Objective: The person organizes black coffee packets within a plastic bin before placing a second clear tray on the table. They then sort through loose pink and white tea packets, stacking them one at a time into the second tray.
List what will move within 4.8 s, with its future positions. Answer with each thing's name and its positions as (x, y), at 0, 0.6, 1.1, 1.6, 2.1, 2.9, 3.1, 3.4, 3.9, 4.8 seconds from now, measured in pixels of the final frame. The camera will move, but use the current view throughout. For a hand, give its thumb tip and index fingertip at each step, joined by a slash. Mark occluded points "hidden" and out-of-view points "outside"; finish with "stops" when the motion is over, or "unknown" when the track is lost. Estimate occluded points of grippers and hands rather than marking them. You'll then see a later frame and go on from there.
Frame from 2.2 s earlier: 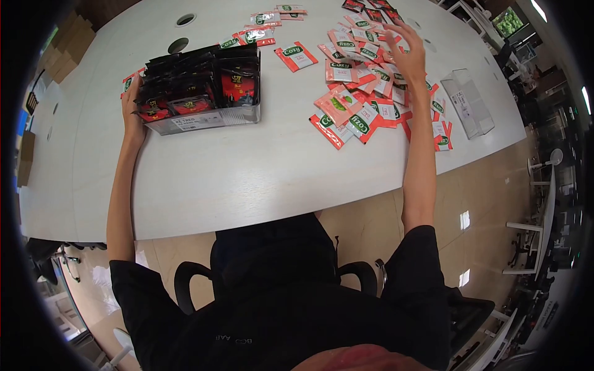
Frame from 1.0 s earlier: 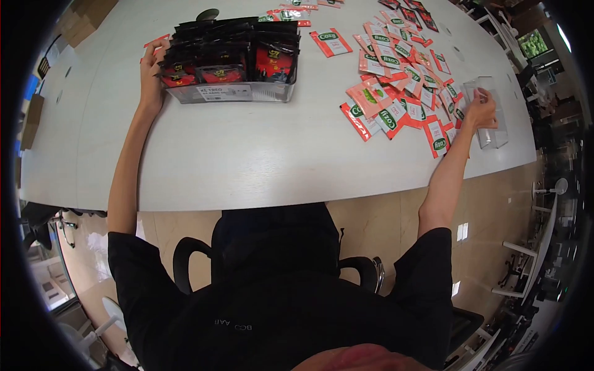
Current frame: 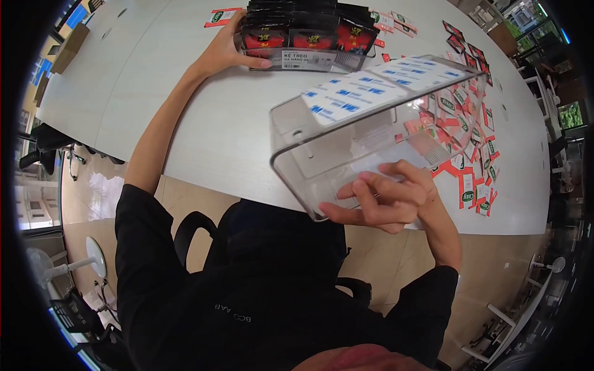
clear plastic tray: (371, 130) (335, 128) (330, 114) stops
bunch of pink and white tea packets: (422, 134) (422, 134) (422, 134) (418, 126) (418, 117) (437, 118) (426, 119) (422, 116) (433, 89) (436, 96)
left hand: (267, 67)/(259, 16) (266, 55)/(246, 10) (267, 51)/(252, 12) stops
right hand: (348, 188)/(331, 194) (334, 183)/(311, 192) (411, 107)/(411, 86) (424, 132)/(422, 107) (418, 125)/(423, 104) (446, 98)/(436, 72) (444, 102)/(450, 74) (428, 125)/(441, 88) (438, 98)/(449, 73) (448, 94)/(456, 74)

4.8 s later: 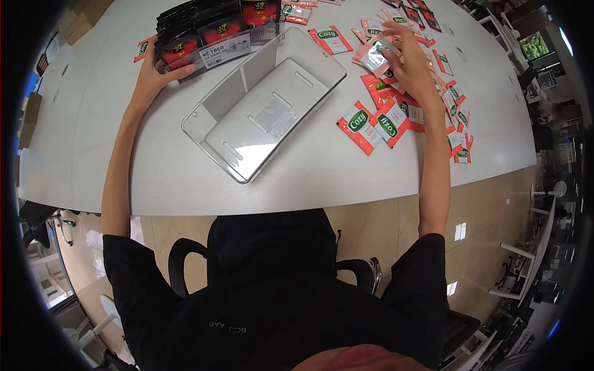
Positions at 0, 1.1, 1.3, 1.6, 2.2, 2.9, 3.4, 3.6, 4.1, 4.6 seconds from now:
bunch of pink and white tea packets: (375, 56) (362, 59) (360, 56) (363, 53) (363, 50) (364, 43) (363, 52) (361, 58) (355, 67) (387, 38)
right hand: (388, 50)/(390, 27) (374, 53)/(378, 40) (361, 59)/(370, 40) (376, 63)/(370, 42) (373, 53)/(370, 30) (390, 38)/(386, 31) (381, 42)/(388, 25) (375, 49)/(378, 31) (364, 60)/(360, 54) (409, 29)/(405, 19)

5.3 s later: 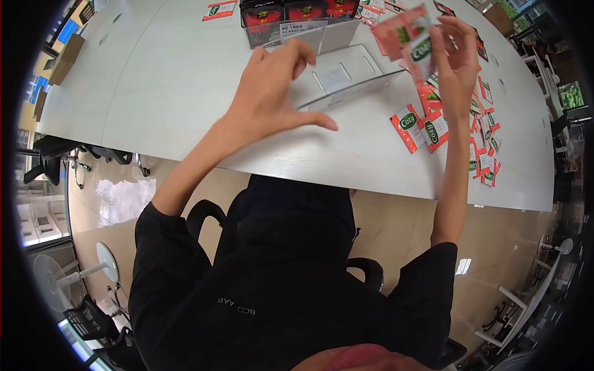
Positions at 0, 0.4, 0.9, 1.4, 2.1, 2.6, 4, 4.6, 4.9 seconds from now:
bunch of pink and white tea packets: (408, 42) (355, 39) (357, 46) (346, 17) (337, 13) (333, 12) (341, 15) (343, 17) (346, 17)
pair of pink and white tea packets: (413, 45) (413, 45) (413, 45) (413, 45) (407, 52) (435, 25) hidden hidden hidden
small bunch of pink and white tea packets: hidden hidden hidden (423, 69) (423, 69) (423, 69) (454, 70) (455, 103) (447, 101)
left hand: (329, 119)/(314, 64) (358, 74)/(355, 47) (366, 82)/(353, 56) (341, 32)/(335, 27) (335, 23)/(328, 13) (330, 26)/(317, 10) (339, 29)/(327, 14) stops
right hand: (434, 32)/(440, 19) (361, 11)/outside (372, 31)/(385, 15) (418, 59)/(426, 44) (403, 57)/(409, 35) (433, 37)/(437, 35) (457, 68)/(462, 60) (455, 98)/(461, 96) (451, 96)/(456, 92)

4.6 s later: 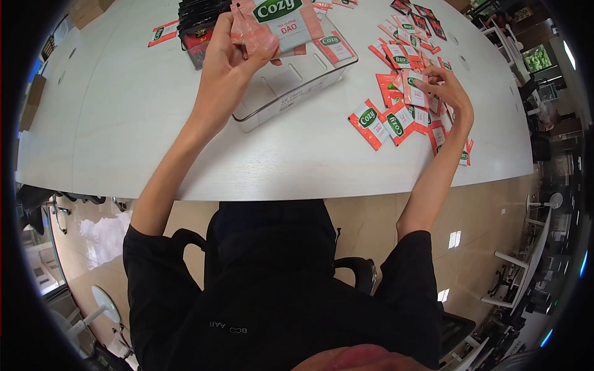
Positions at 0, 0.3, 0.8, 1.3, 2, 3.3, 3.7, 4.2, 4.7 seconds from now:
bunch of pink and white tea packets: (278, 23) (281, 23) (284, 22) (288, 25) (248, 10) (275, 35) (276, 46) (279, 60) (278, 62)
small bunch of pink and white tea packets: (416, 89) (406, 89) (421, 90) (411, 44) (393, 19) (289, 30) (279, 43) (275, 61) (268, 66)
left hand: (277, 39)/(263, 25) (277, 40)/(265, 24) (280, 40)/(268, 23) (284, 45)/(269, 26) (249, 26)/(236, 16) (254, 24)/(261, 20) (260, 25)/(267, 25) (262, 19)/(278, 16) (298, 68)/(287, 25)
right hand: (416, 84)/(422, 81) (411, 83)/(415, 78) (423, 90)/(427, 81) (418, 46)/(417, 29) (395, 20)/(405, 11) (300, 24)/outside (291, 31)/outside (287, 40)/outside (277, 49)/outside

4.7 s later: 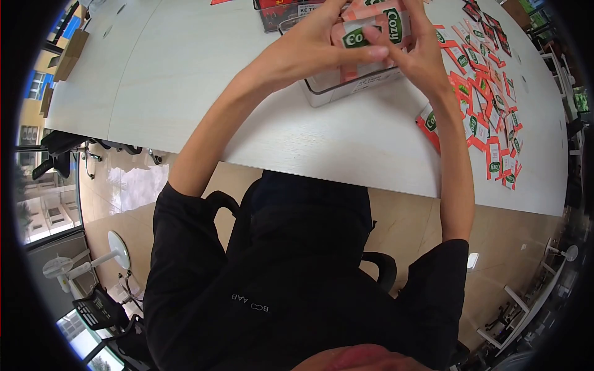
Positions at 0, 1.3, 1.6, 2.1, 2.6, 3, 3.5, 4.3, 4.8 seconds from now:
bunch of pink and white tea packets: (367, 39) (358, 59) (357, 49) (350, 49) (342, 47) (335, 44) (334, 54) (323, 66) (309, 73)
left hand: (391, 50)/(377, 4) (339, 67)/(343, 27) (341, 62)/(348, 15) (336, 57)/(333, 21) (331, 56)/(333, 13) (324, 50)/(330, 13) (314, 59)/(323, 11) (337, 74)/(336, 20) (318, 64)/(310, 19)
right hand: (368, 26)/outside (367, 52)/(355, 19) (372, 28)/(371, 15) (377, 42)/(370, 21) (377, 25)/(383, 19) outside (354, 32)/outside (356, 51)/(352, 24) (348, 42)/(338, 33)

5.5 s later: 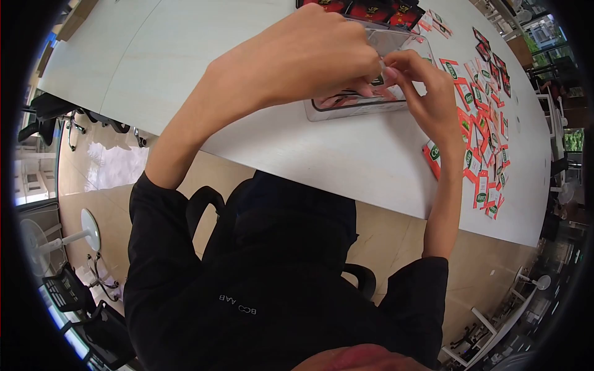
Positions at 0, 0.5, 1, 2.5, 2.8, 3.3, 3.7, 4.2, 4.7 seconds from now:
bunch of pink and white tea packets: (349, 95) (362, 84) (358, 81) (342, 99) (342, 113) (354, 128) stops
pink and white tea packet: (397, 89) (397, 89) (397, 89) (397, 89) (397, 89) (388, 84) (388, 93) (391, 70) (349, 101)
left hand: (362, 83)/(365, 71) (354, 86)/(356, 73) (367, 51)/(375, 26) outside outside/(281, 2) outside/(284, 4) stops
right hand: (391, 71)/(388, 63) (394, 68)/(391, 60) (400, 61)/(393, 44) (332, 132)/(339, 78) (338, 139)/(330, 102) (394, 76)/(388, 58) (385, 106)/(398, 74) (403, 80)/(411, 71) (382, 86)/(377, 82)

